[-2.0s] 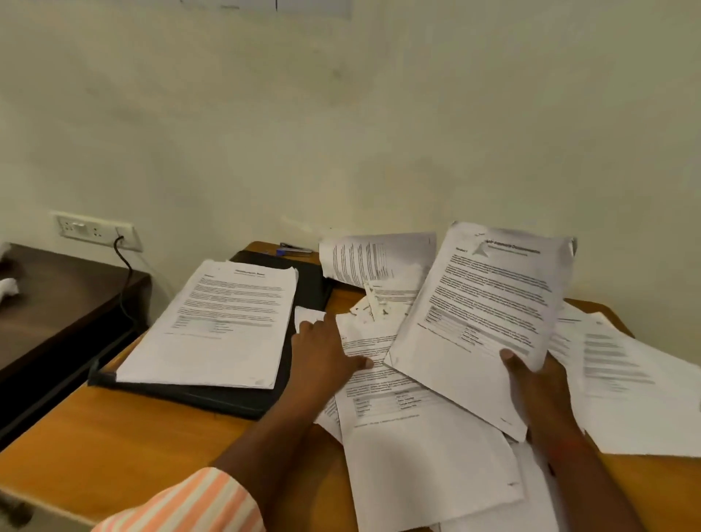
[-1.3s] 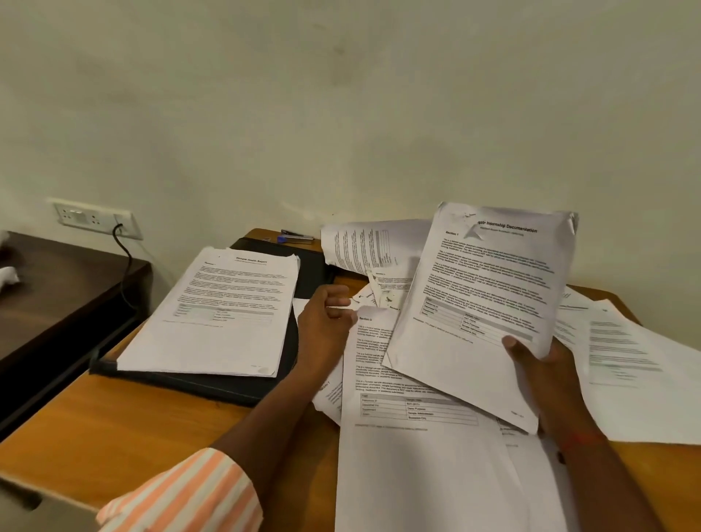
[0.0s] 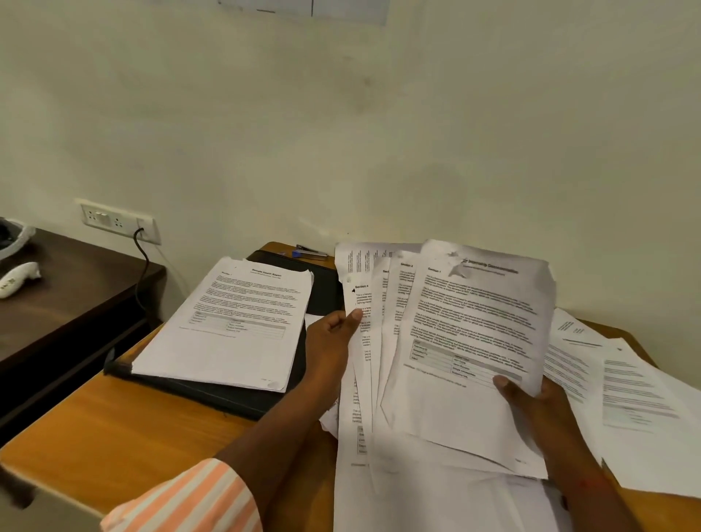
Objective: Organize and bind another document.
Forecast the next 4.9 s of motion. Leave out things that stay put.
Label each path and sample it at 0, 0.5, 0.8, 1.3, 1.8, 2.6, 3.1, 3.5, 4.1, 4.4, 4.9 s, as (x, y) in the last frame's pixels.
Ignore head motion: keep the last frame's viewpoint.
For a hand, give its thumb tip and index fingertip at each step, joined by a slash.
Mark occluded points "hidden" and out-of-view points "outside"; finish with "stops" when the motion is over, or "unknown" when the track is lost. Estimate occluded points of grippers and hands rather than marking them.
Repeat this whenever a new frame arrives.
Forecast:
bundle of printed pages with torn top sheet: (469, 356) (450, 370) (448, 398) (440, 413) (462, 360) (462, 339) (455, 365) (464, 387) (457, 396) (457, 397) (449, 372)
left hand: (360, 314)/(363, 322) (360, 314)/(358, 311) (346, 310)/(337, 303) (369, 342)/(352, 326) (408, 274)/(380, 241) (405, 297)/(374, 277) (383, 362)/(360, 333) (365, 232)/(390, 263) (357, 230)/(381, 264) (405, 276)/(391, 265) (393, 314)/(381, 301)
right hand: (497, 380)/(499, 360) (480, 393)/(484, 359) (477, 406)/(478, 374) (468, 423)/(459, 394) (504, 332)/(513, 304) (493, 368)/(508, 342) (495, 408)/(522, 378) (605, 333)/(577, 318) (595, 332)/(570, 319) (555, 343)/(565, 331) (496, 371)/(508, 361)

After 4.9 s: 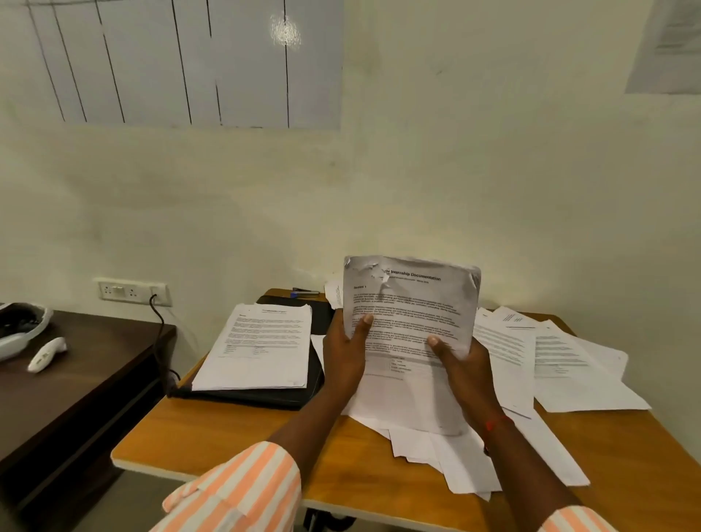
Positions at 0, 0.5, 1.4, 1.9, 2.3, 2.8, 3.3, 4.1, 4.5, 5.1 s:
bundle of printed pages with torn top sheet: (409, 340) (406, 340) (361, 385) (329, 382) (333, 380) (334, 390) stops
small blue and silver stapler: (306, 293) (306, 293) (306, 293) (306, 293) (306, 293) (301, 289) (321, 311) (312, 314) stops
left hand: (370, 311)/(362, 306) (380, 352)/(370, 344) (321, 318)/(328, 326) (306, 312)/(304, 328) (304, 319)/(302, 337) (302, 322)/(300, 336) (302, 319)/(302, 328) (303, 317)/(302, 323) (304, 320)/(300, 329) (303, 318)/(300, 331)
right hand: (435, 334)/(441, 327) (425, 363)/(435, 352) (397, 349)/(393, 344) (365, 314)/(361, 314) (320, 294)/(317, 291) (306, 292)/(309, 287) (319, 317)/(322, 310) (310, 321)/(312, 313) (309, 316)/(308, 313) (312, 320)/(314, 315)

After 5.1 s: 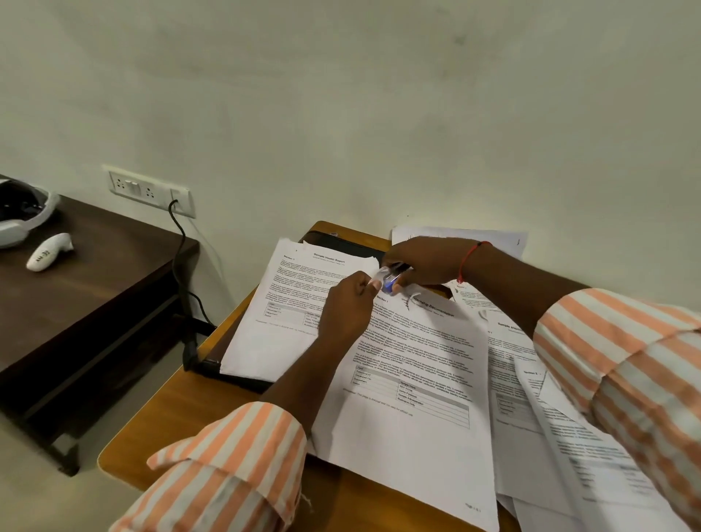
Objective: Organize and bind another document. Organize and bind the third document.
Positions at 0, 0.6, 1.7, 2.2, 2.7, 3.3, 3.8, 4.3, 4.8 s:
bundle of printed pages with torn top sheet: (412, 389) (407, 384) (402, 376) (390, 328) (328, 311) (329, 313) (327, 316) (318, 315) (318, 315)
small blue and silver stapler: (395, 275) (373, 236) (358, 235) stops
printed section page: (619, 371) (619, 371) (619, 371) (619, 371) (619, 371) (619, 371) (619, 371) (627, 390) (532, 389)
left hand: (376, 278)/(370, 295) (364, 281)/(364, 281) (355, 275)/(354, 272) (334, 266)/(340, 284) (271, 286)/(275, 286) (268, 296)/(272, 303) (322, 295)/(315, 272) (501, 361)/(497, 349) (510, 349)/(477, 319)
right hand: (388, 283)/(389, 274) (379, 243)/(381, 238) (423, 261)/(423, 274) (444, 335)/(433, 329) (379, 319)/(376, 314) (376, 324)/(382, 322) (423, 310)/(428, 317) (563, 358)/(588, 363) (525, 387)/(519, 390)

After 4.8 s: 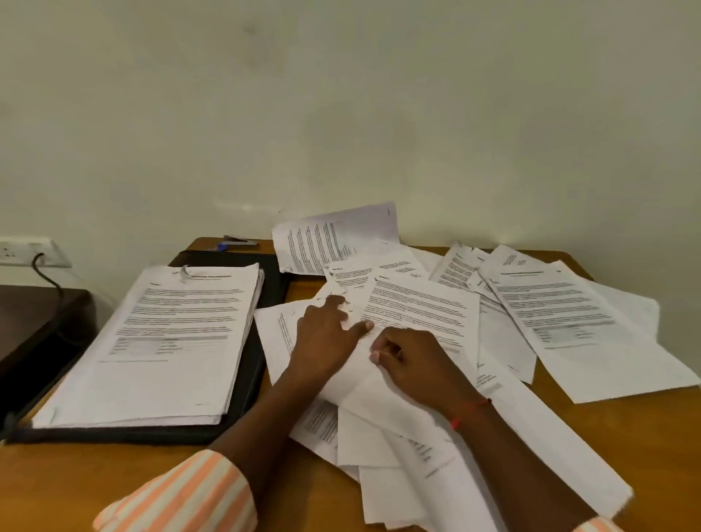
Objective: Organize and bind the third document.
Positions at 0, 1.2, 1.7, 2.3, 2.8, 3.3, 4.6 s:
printed section page: (411, 349) (407, 336) (437, 365) (450, 367) (438, 360) (431, 316) (447, 347)
printed title page: (367, 361) (367, 361) (367, 361) (364, 363) (354, 347) (329, 344) (316, 336)
left hand: (370, 320)/(343, 298) (362, 311)/(368, 296) (362, 327)/(354, 323) (367, 331)/(345, 310) (353, 327)/(342, 306) (310, 310)/(313, 296) (320, 300)/(315, 288)
right hand: (381, 353)/(375, 357) (430, 308)/(472, 303) (485, 328)/(504, 302) (490, 325)/(514, 314) (470, 321)/(495, 304) (474, 327)/(500, 305) (492, 323)/(490, 319)

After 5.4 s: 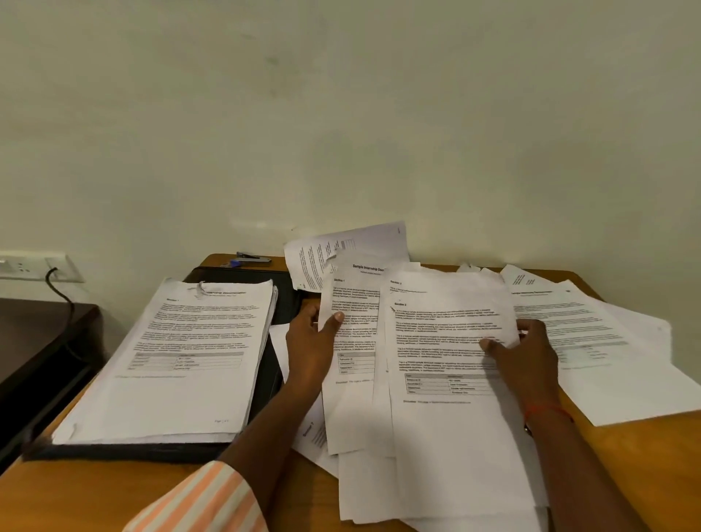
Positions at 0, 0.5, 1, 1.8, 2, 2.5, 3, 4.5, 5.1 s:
printed section page: (458, 386) (452, 385) (451, 385) (481, 357) (480, 353) (491, 390) (489, 394) hidden hidden
printed title page: (356, 353) (355, 349) (355, 349) (345, 304) (391, 351) (388, 400) (372, 397) (397, 381) (350, 381)
printed title page: (600, 353) (600, 353) (600, 353) (600, 353) (600, 353) (600, 353) (600, 353) (524, 347) (427, 351)
left hand: (340, 313)/(335, 302) (332, 308)/(327, 301) (330, 308)/(326, 303) (289, 285)/(284, 277) (341, 315)/(337, 304) (358, 348)/(355, 339) (338, 334)/(341, 333) (351, 325)/(350, 317) (354, 321)/(352, 315)
right hand: (481, 339)/(511, 326) (487, 337)/(487, 333) (489, 338)/(489, 330) (538, 341)/(533, 331) (487, 338)/(481, 325) (505, 349)/(505, 348) (513, 351)/(519, 354) (473, 343)/(460, 328) (369, 390)/(366, 373)

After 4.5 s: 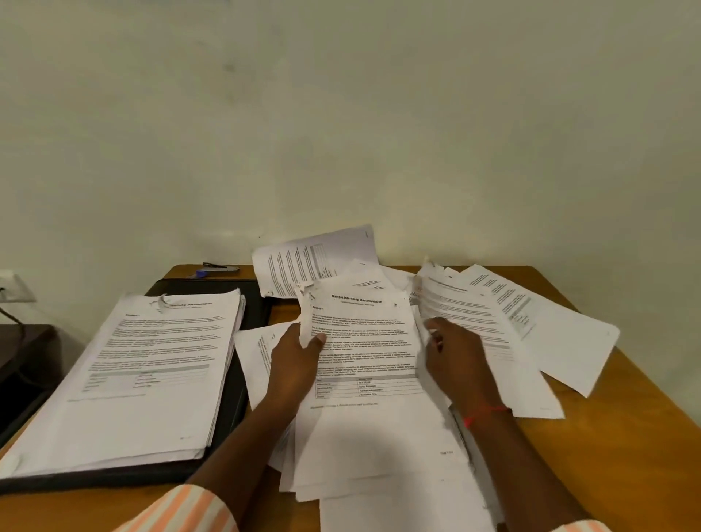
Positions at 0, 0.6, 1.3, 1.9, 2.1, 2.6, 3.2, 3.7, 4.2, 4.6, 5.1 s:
printed title page: (367, 382) (320, 385) (321, 355) (286, 379) (296, 386) (296, 386) (310, 384) (328, 361) (275, 301) (268, 297) (270, 297)
printed title page: (482, 340) (391, 350) (448, 340) (422, 315) (444, 358) (444, 358) (444, 358) (444, 358) hidden hidden hidden
printed section page: (542, 324) (542, 324) (542, 324) (542, 324) (533, 322) (534, 340) (388, 344) (436, 338) (446, 309) stops
white printed sheet: hidden hidden hidden hidden hidden hidden hidden hidden (366, 398) (363, 381) (406, 365)
left hand: (320, 329)/(318, 322) (321, 325)/(320, 320) (276, 299)/(278, 298) (296, 317)/(292, 308) (305, 321)/(299, 309) (310, 324)/(304, 310) (314, 321)/(310, 311) (301, 315)/(299, 305) (211, 315)/(197, 312) (212, 320)/(199, 312) (215, 319)/(203, 312)
right hand: (438, 339)/(426, 325) (338, 393)/(335, 377) (388, 366)/(387, 369) (418, 351)/(415, 358) (495, 344)/(514, 334) (479, 326)/(473, 333) (339, 385)/(340, 375) (386, 366)/(392, 372) (374, 373)/(387, 336) (343, 419)/(370, 346) (320, 434)/(335, 355)

